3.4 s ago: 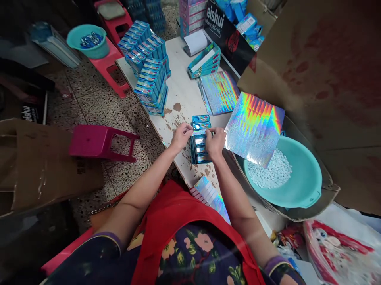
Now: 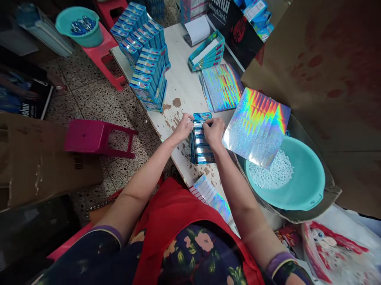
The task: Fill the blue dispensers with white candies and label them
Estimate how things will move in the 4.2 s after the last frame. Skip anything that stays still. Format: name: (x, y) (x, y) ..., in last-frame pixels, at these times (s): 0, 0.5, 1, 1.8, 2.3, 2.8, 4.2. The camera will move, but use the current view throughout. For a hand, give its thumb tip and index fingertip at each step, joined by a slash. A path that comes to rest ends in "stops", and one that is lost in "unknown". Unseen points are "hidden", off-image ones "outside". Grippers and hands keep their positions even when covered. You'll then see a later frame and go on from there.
partly used holographic sticker sheet: (211, 198) (211, 198) (211, 198) (205, 196) (203, 192) (203, 193) (209, 194)
small holographic sticker: hidden hidden hidden hidden hidden (202, 181) (198, 117)
right hand: (206, 124)/(204, 125) (202, 122)/(209, 122) (199, 123)/(206, 122) (210, 182)/(211, 179) (206, 183)/(204, 180) (202, 184)/(201, 181) (204, 114)/(204, 116)

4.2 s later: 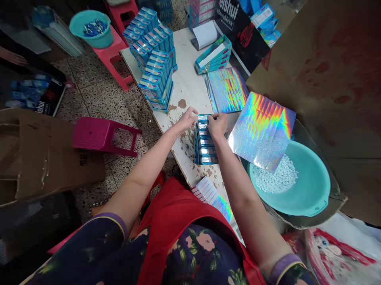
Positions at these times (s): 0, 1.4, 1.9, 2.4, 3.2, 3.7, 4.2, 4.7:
display box of blue dispensers: (206, 141) (154, 66) (158, 74) (162, 81) stops
small holographic sticker: (203, 133) (157, 58) hidden hidden hidden hidden hidden hidden
small holographic sticker: (202, 126) (157, 41) hidden hidden hidden hidden hidden hidden
small holographic sticker: (203, 117) (159, 26) hidden hidden hidden hidden hidden hidden
small holographic sticker: hidden hidden hidden hidden hidden (220, 196) (228, 195) (200, 161)
left hand: (197, 118)/(196, 113) (136, 49)/(163, 58) unknown

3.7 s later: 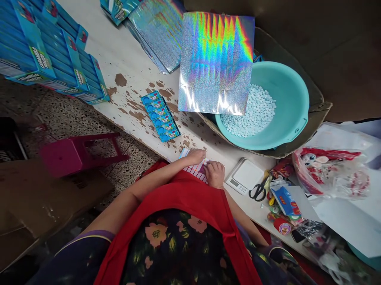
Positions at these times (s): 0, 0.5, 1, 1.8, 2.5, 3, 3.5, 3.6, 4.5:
partly used holographic sticker sheet: (196, 169) (200, 168) (188, 169) (192, 165) (200, 170) (200, 170) (201, 170) (199, 169) (190, 167)
small holographic sticker: (205, 162) (205, 159) (165, 138) (168, 135) stops
small holographic sticker: hidden hidden hidden hidden hidden (208, 166) (209, 162) (203, 159) (166, 129)
left hand: (204, 156)/(204, 159) (203, 160)/(200, 165) (160, 140)/(159, 138) (177, 159)/(177, 160) (209, 161)/(206, 164) (208, 160)/(205, 163) (208, 161)/(209, 164) (201, 161)/(199, 166) (162, 133)/(160, 133)
right hand: (205, 167)/(204, 167) (207, 156)/(209, 158) (171, 133)/(173, 135) (204, 154)/(209, 156) (212, 168)/(210, 163) (209, 171)/(208, 171) (212, 163)/(214, 165) (207, 157)/(209, 159) (173, 122)/(178, 120)

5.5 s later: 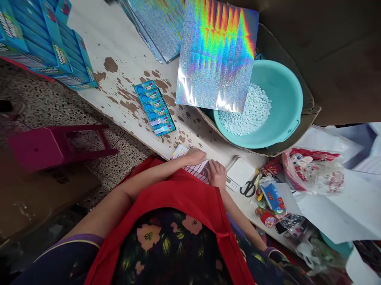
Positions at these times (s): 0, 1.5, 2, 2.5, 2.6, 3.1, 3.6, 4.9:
partly used holographic sticker sheet: (195, 166) (184, 162) (190, 163) (195, 167) (196, 167) (196, 168) (195, 167) (183, 161)
small holographic sticker: (207, 162) (154, 115) stops
small holographic sticker: hidden hidden hidden hidden hidden hidden (208, 162) (148, 108)
left hand: (205, 158)/(201, 160) (150, 118)/(148, 113) (164, 147)/(164, 148) (207, 161)/(203, 163) (207, 161)/(203, 162) (207, 160)/(203, 163) (207, 160)/(203, 162) (142, 111)/(142, 107)
right hand: (208, 168)/(208, 161) (159, 112)/(166, 108) (202, 157)/(209, 157) (213, 168)/(214, 162) (212, 169)/(213, 163) (209, 172)/(210, 165) (205, 172)/(207, 164) (155, 103)/(157, 105)

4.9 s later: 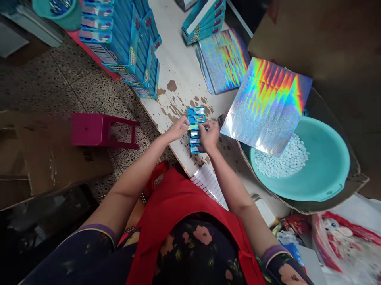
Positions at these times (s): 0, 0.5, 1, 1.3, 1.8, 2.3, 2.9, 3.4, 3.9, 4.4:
partly used holographic sticker sheet: (208, 184) (208, 184) (217, 193) (218, 194) (216, 193) (215, 192) (220, 194) (210, 184) stops
small holographic sticker: hidden hidden hidden hidden hidden (231, 194) (240, 203) (210, 158) (192, 118) (196, 118)
left hand: (188, 128)/(188, 125) (187, 134)/(186, 133) (222, 187)/(224, 182) (229, 191)/(225, 190) (228, 188)/(224, 188) (228, 187)/(224, 188) (238, 193)/(238, 187) (207, 158)/(207, 157) (186, 119)/(186, 116) (182, 134)/(180, 135)
right hand: (201, 125)/(201, 126) (207, 125)/(210, 123) (224, 195)/(229, 197) (235, 198)/(236, 194) (226, 205)/(226, 200) (225, 203)/(226, 197) (246, 205)/(244, 207) (215, 156)/(215, 159) (198, 116)/(199, 117) (210, 134)/(212, 130)

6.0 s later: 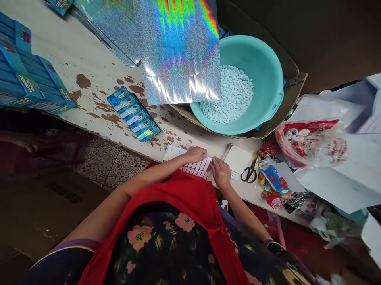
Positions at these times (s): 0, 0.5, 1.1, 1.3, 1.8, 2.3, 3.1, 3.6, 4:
display box of blue dispensers: (134, 114) (134, 114) (134, 114) (134, 114) (134, 114) (134, 114) (134, 114) (133, 121) (120, 131)
partly used holographic sticker sheet: (193, 165) (193, 166) (193, 166) (193, 166) (185, 161) stops
small holographic sticker: (146, 135) (146, 135) (146, 135) (146, 135) (146, 135) (146, 135) (146, 135) (145, 138) (134, 149)
small holographic sticker: (141, 127) (141, 127) (141, 127) (141, 127) (141, 127) (141, 127) (141, 127) (140, 130) (128, 141)
small holographic sticker: (135, 120) (135, 120) (135, 120) (135, 120) (135, 120) (135, 120) (135, 120) (136, 123) (122, 132)
small holographic sticker: (129, 112) (129, 112) (129, 112) (129, 112) (129, 112) (129, 112) (129, 112) (129, 115) (115, 124)
small holographic sticker: (123, 104) (123, 104) (123, 104) (123, 104) (123, 104) (123, 104) (123, 104) (122, 107) (105, 117)
small holographic sticker: hidden (212, 160) (211, 161) (211, 162) (210, 162) (120, 113) (123, 98) (117, 98) (99, 108)
left hand: (205, 156)/(204, 158) (208, 159)/(209, 157) (209, 157)/(208, 159) (208, 156)/(208, 159) (208, 161)/(208, 162) (116, 119)/(117, 118) (122, 108)/(123, 108) (124, 118)/(132, 113) (108, 126)/(125, 120)
right hand: (211, 165)/(211, 159) (213, 161)/(213, 159) (211, 166)/(210, 162) (212, 167)/(212, 167) (214, 160)/(216, 162) (127, 110)/(131, 112) (125, 93)/(131, 84) unknown

